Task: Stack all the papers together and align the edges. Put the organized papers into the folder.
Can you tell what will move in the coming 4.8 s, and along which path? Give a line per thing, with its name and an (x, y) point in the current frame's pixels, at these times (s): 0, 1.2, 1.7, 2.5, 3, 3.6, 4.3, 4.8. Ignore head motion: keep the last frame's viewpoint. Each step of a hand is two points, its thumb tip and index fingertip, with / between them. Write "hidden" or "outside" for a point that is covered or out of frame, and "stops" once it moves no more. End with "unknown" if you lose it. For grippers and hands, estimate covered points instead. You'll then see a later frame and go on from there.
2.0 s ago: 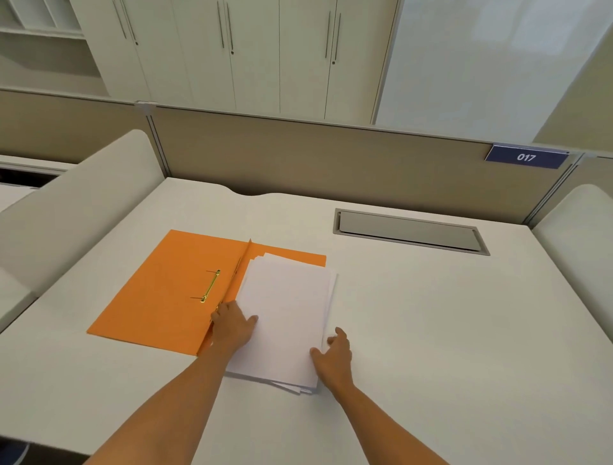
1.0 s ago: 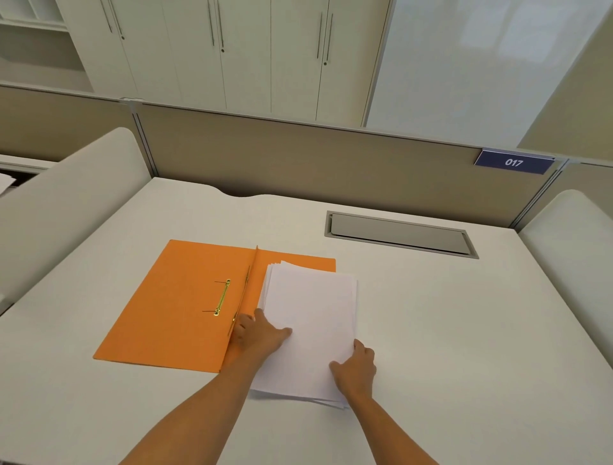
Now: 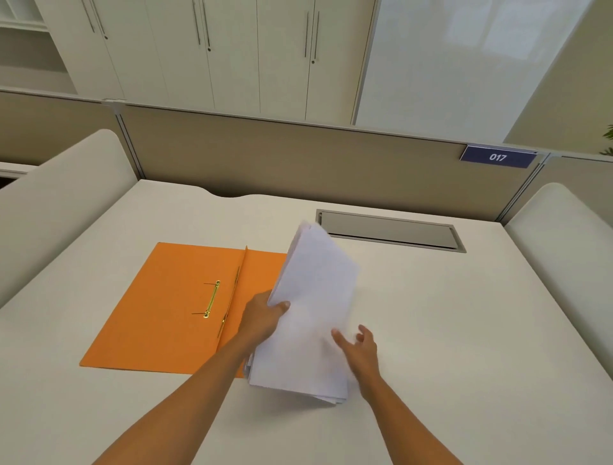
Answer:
stack of white papers: (306, 314) (394, 320) (398, 323) (394, 312) (394, 315) (373, 298) (379, 322) (349, 334)
orange folder: (225, 307) (225, 307) (225, 307) (225, 307) (225, 307) (225, 307) (258, 320) (273, 326)
left hand: (287, 300)/(286, 296) (362, 262)/(352, 263) (350, 252)/(354, 247) (359, 272)/(358, 270) (359, 289)/(355, 282) (324, 329)/(329, 315) (325, 369)/(310, 333) (269, 335)/(255, 318)
right hand: (333, 330)/(359, 325) (465, 293)/(457, 292) (479, 285)/(471, 279) (451, 293)/(444, 288) (446, 314)/(440, 306) (409, 350)/(399, 334) (415, 369)/(411, 357) (393, 371)/(394, 359)

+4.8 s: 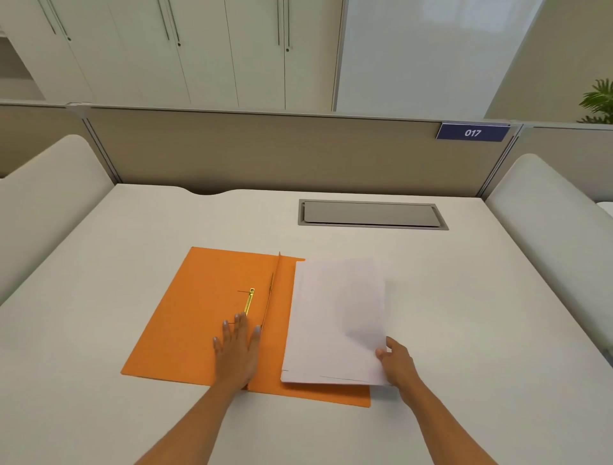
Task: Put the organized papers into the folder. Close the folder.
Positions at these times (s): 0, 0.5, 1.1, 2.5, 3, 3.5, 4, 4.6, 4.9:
stack of white papers: (337, 319) (312, 317) (310, 319) (321, 318) (321, 318) hidden hidden hidden hidden
orange folder: (261, 318) (256, 319) (258, 318) (272, 321) (272, 313) (331, 320) (330, 320) (225, 303) (180, 299)
left hand: (257, 327)/(242, 312) (275, 342)/(241, 314) (274, 360)/(259, 317) (183, 305)/(156, 319) (234, 230)/(256, 259) (320, 348)/(315, 319) (317, 352)/(309, 329) (244, 352)/(237, 336) (205, 342)/(193, 333)
right hand: (381, 350)/(382, 339) (349, 343)/(353, 334) (335, 342)/(358, 325) (353, 350)/(375, 321) (350, 351)/(374, 323) (349, 372)/(370, 326) (354, 359)/(365, 327) (250, 340)/(265, 313) (217, 349)/(229, 316)

